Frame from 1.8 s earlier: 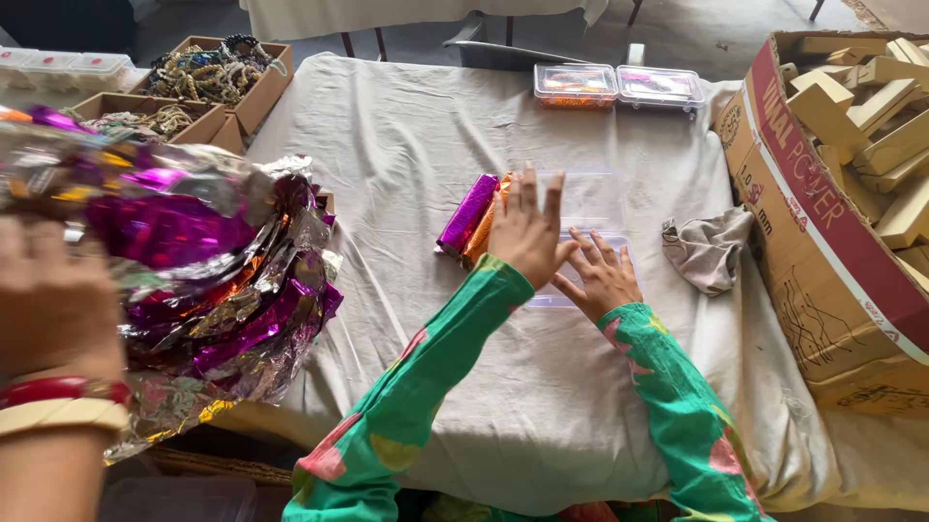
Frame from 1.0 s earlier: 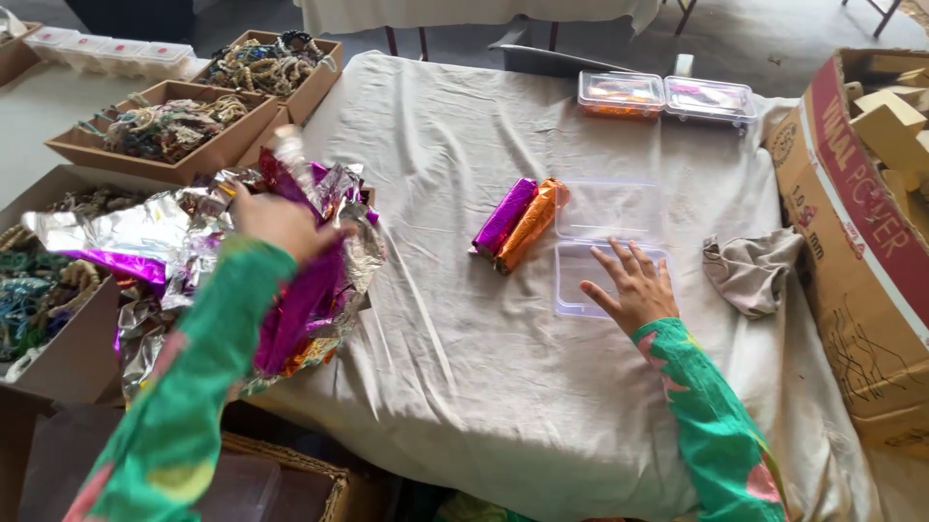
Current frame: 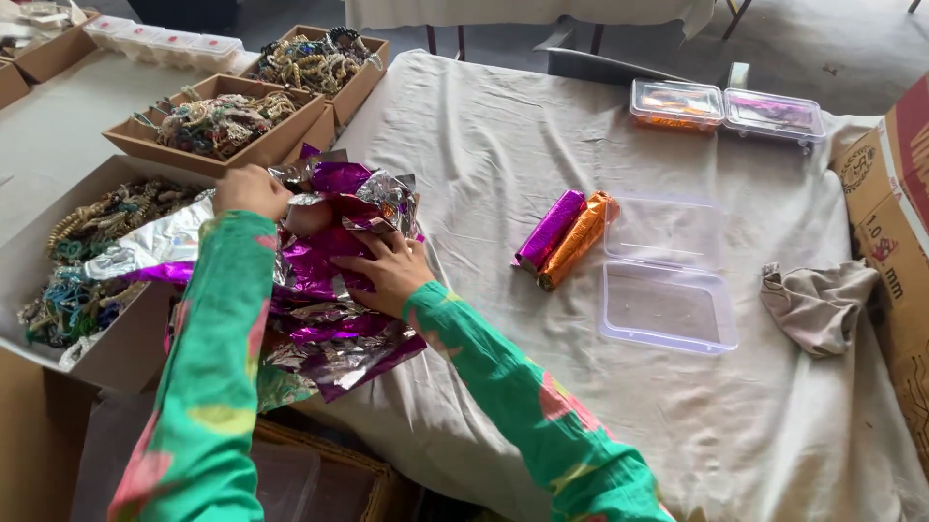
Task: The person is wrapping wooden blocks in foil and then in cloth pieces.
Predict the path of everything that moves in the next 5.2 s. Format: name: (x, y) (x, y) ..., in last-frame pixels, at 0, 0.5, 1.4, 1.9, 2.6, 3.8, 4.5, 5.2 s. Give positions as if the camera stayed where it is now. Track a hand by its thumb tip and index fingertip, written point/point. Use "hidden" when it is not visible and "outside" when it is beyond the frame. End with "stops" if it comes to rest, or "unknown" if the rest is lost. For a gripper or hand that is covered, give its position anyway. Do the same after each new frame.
round grey stone: (306, 216) (297, 186) (335, 239) (388, 292) stops
bunch of coloured foil sheets: (298, 276) (309, 271) (286, 258) (286, 258) (286, 258) (293, 258) (295, 255) (326, 274)
left hand: (304, 197)/(284, 195) (329, 205)/(277, 192) (335, 265)/(316, 210) (551, 311)/(535, 260) (620, 258)/(614, 229) (345, 232)/(326, 203) (312, 210)/(263, 170) (593, 244)/(573, 227)
right hand: (355, 299)/(337, 267) (347, 295)/(359, 236) (504, 206)/(505, 182) (742, 239)/(743, 227) (711, 285)/(719, 264) stops

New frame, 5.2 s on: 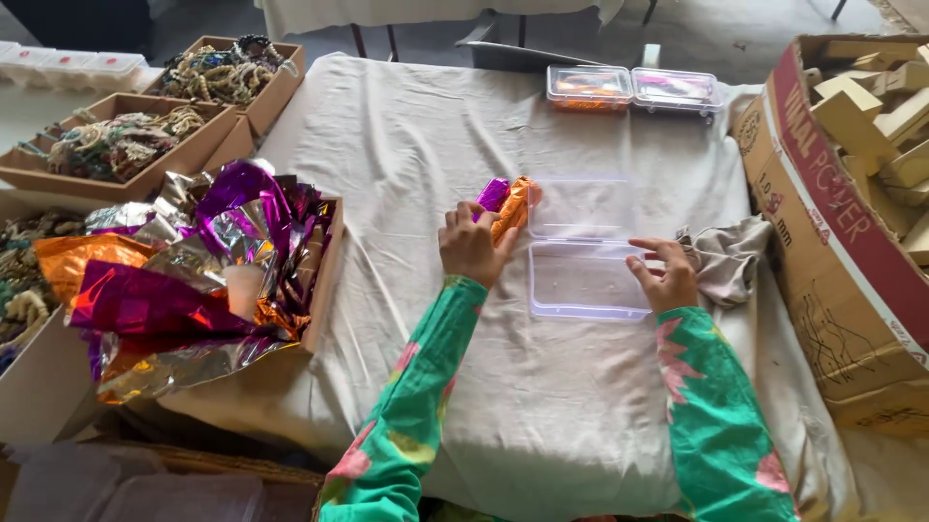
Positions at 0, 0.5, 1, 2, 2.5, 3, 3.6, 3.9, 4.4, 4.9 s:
orange foil-wrapped block: (512, 212) (511, 214) (554, 212) (594, 225) (590, 223) (594, 271) (594, 295) (605, 305) stops
left hand: (514, 232)/(494, 217) (508, 245)/(489, 227) (539, 233)/(534, 222) (594, 257)/(577, 232) (604, 257)/(580, 218) (592, 275)/(578, 236) (576, 284)/(566, 261) (599, 318)/(593, 291) (591, 297)/(588, 290) (590, 296)/(586, 290)
right hand: (629, 258)/(632, 239) (622, 259)/(625, 240) (623, 249)/(638, 232) (623, 242)/(614, 238) (624, 241)/(624, 231) (632, 271)/(628, 261) (613, 287)/(610, 274) (612, 289)/(608, 281) (643, 302)/(635, 288) (647, 303)/(635, 285)

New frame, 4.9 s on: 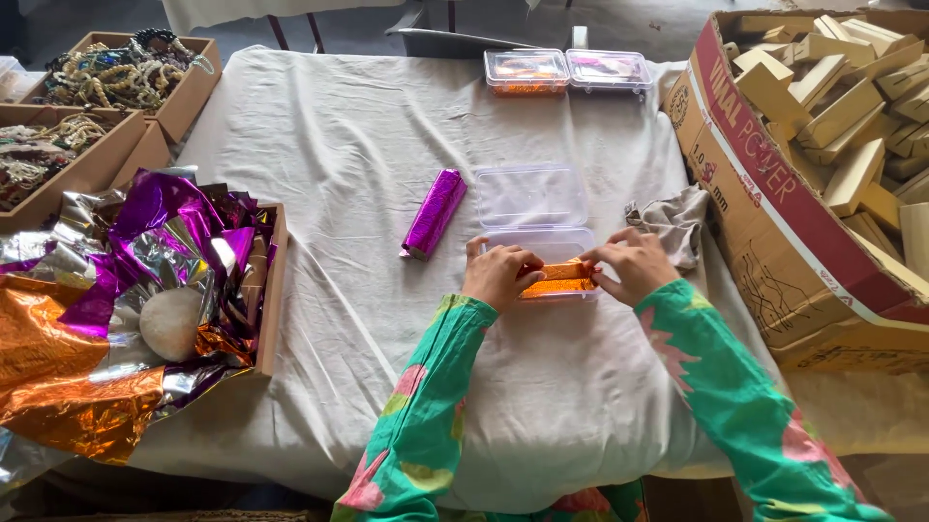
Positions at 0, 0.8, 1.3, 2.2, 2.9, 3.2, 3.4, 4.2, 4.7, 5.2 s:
orange foil-wrapped block: (553, 278) (542, 280) (547, 281) (550, 276) (574, 272) stops
purple foil-wrapped block: (433, 213) (433, 213) (433, 213) (445, 206) (464, 186) (561, 206) (563, 207) (567, 205) (574, 216) (575, 202)
left hand: (542, 274)/(538, 269) (493, 271)/(515, 231) (507, 279)/(498, 275) (447, 232)/(418, 206) (451, 204)/(451, 201) (513, 227)/(525, 230) (515, 225)/(533, 226) (557, 241)/(539, 226) (541, 238)/(534, 214) (546, 242)/(536, 204)
right hand: (595, 276)/(582, 260) (567, 302)/(551, 266) (565, 304)/(553, 271) (530, 300)/(529, 273) (564, 213)/(571, 190) (551, 233)/(558, 204) (563, 228)/(557, 207) (563, 225)/(575, 198) (557, 233)/(563, 206) (599, 214)/(641, 159)

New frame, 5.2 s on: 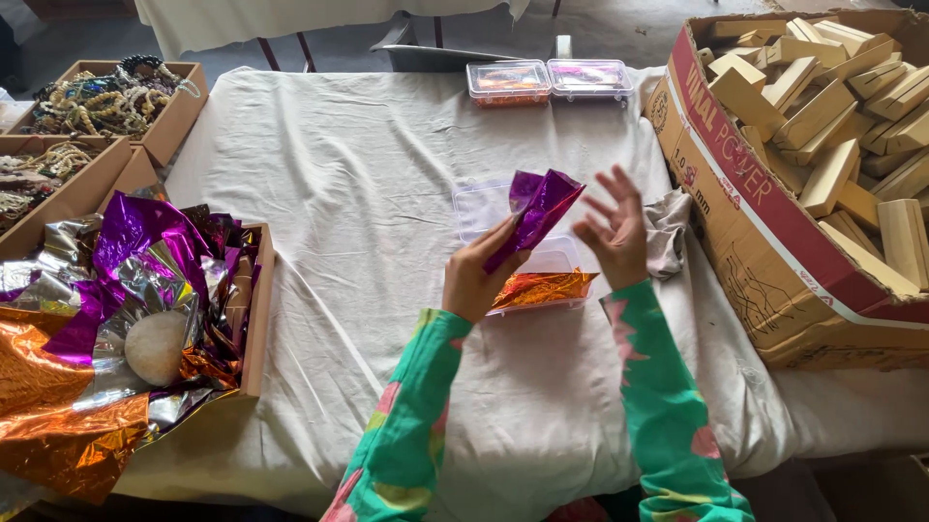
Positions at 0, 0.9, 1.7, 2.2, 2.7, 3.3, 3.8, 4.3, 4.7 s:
purple foil-wrapped block: (534, 219) (534, 265) (550, 276) (538, 267) (528, 263) (528, 261) (519, 256) (512, 243) (512, 243)
left hand: (525, 254)/(513, 216) (517, 266)/(534, 248) (531, 298)/(534, 260) (520, 290)/(526, 258) (504, 276)/(513, 254) (505, 267)/(505, 262) (497, 256)/(499, 249) (459, 240)/(438, 219) (444, 219)/(461, 228)
right hand: (577, 224)/(618, 167) (574, 239)/(570, 210) (589, 272)/(589, 255) (566, 268)/(563, 250) (551, 268)/(548, 252) (555, 264)/(551, 244) (559, 244)/(560, 229) (567, 234)/(566, 208) (579, 234)/(566, 223)

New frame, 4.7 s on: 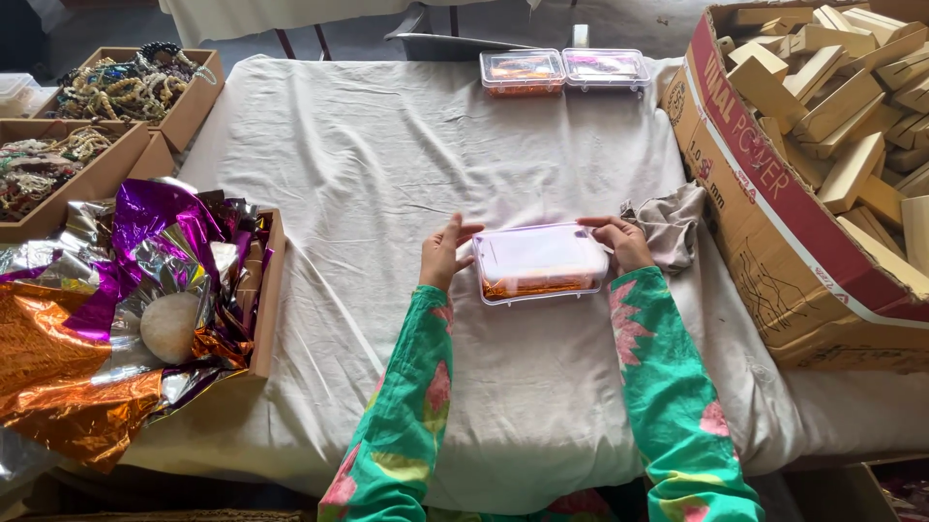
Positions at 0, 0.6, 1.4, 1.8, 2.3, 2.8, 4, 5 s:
clear plastic hinged box: (539, 262) (534, 257) (525, 241) (522, 244) (515, 250) (520, 248) (528, 260) (534, 259)
grey cloth rag: (668, 225) (668, 225) (668, 225) (668, 225) (668, 225) (652, 218) (535, 261) (476, 240)
left hand: (460, 216)/(477, 225) (491, 246)/(485, 221) (520, 265)/(498, 222) (517, 268)/(504, 225) (517, 276)/(511, 237) (513, 283)/(505, 243) (511, 308)/(473, 224) (511, 301)/(493, 234)
right hand: (596, 232)/(583, 221) (574, 236)/(577, 212) (642, 186)/(639, 180) (573, 183)/(567, 170) (518, 278)/(515, 229) (655, 237)/(654, 217) (540, 285)/(530, 250) (475, 263)/(475, 230)

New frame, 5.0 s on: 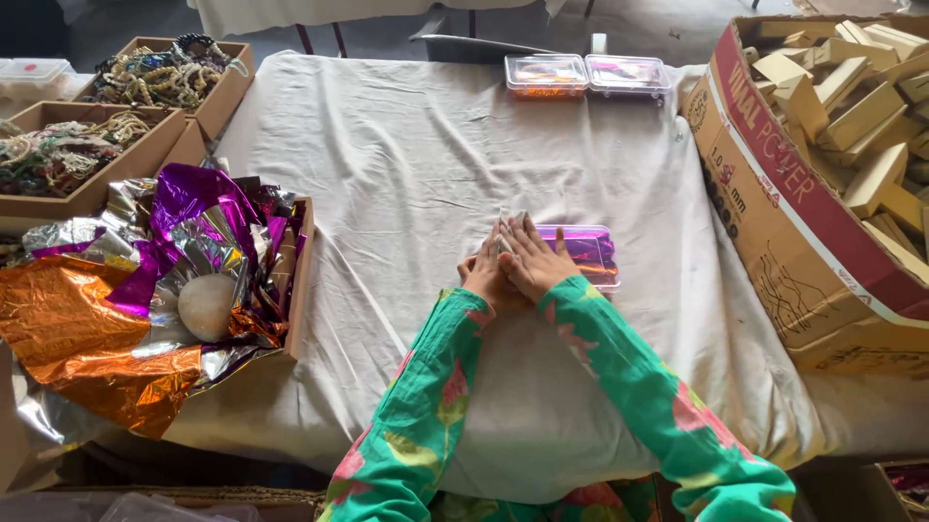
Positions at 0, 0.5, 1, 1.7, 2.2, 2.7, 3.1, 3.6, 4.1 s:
clear plastic hinged box: (560, 260) (565, 260) (555, 258) (565, 257) (555, 258) (558, 260) (564, 261) (562, 259) (581, 257)
grey cloth rag: (511, 239) (529, 260) (571, 240) (610, 224) (592, 235) (560, 248) (548, 250) (608, 238) (638, 222)
left hand: (532, 301)/(517, 235) (539, 309)/(501, 227) (537, 304)/(497, 221) (539, 301)/(553, 246) (542, 297)/(543, 252) (531, 285)/(536, 254) (537, 285)/(525, 238) (538, 291)/(525, 246) (542, 280)/(515, 219)
right hand: (503, 262)/(501, 230) (538, 278)/(530, 245) (567, 252)/(591, 210) (602, 226)/(606, 217) (570, 242)/(578, 214) (549, 262)/(545, 229) (534, 244)/(536, 213) (597, 245)/(605, 218) (636, 218)/(629, 209)

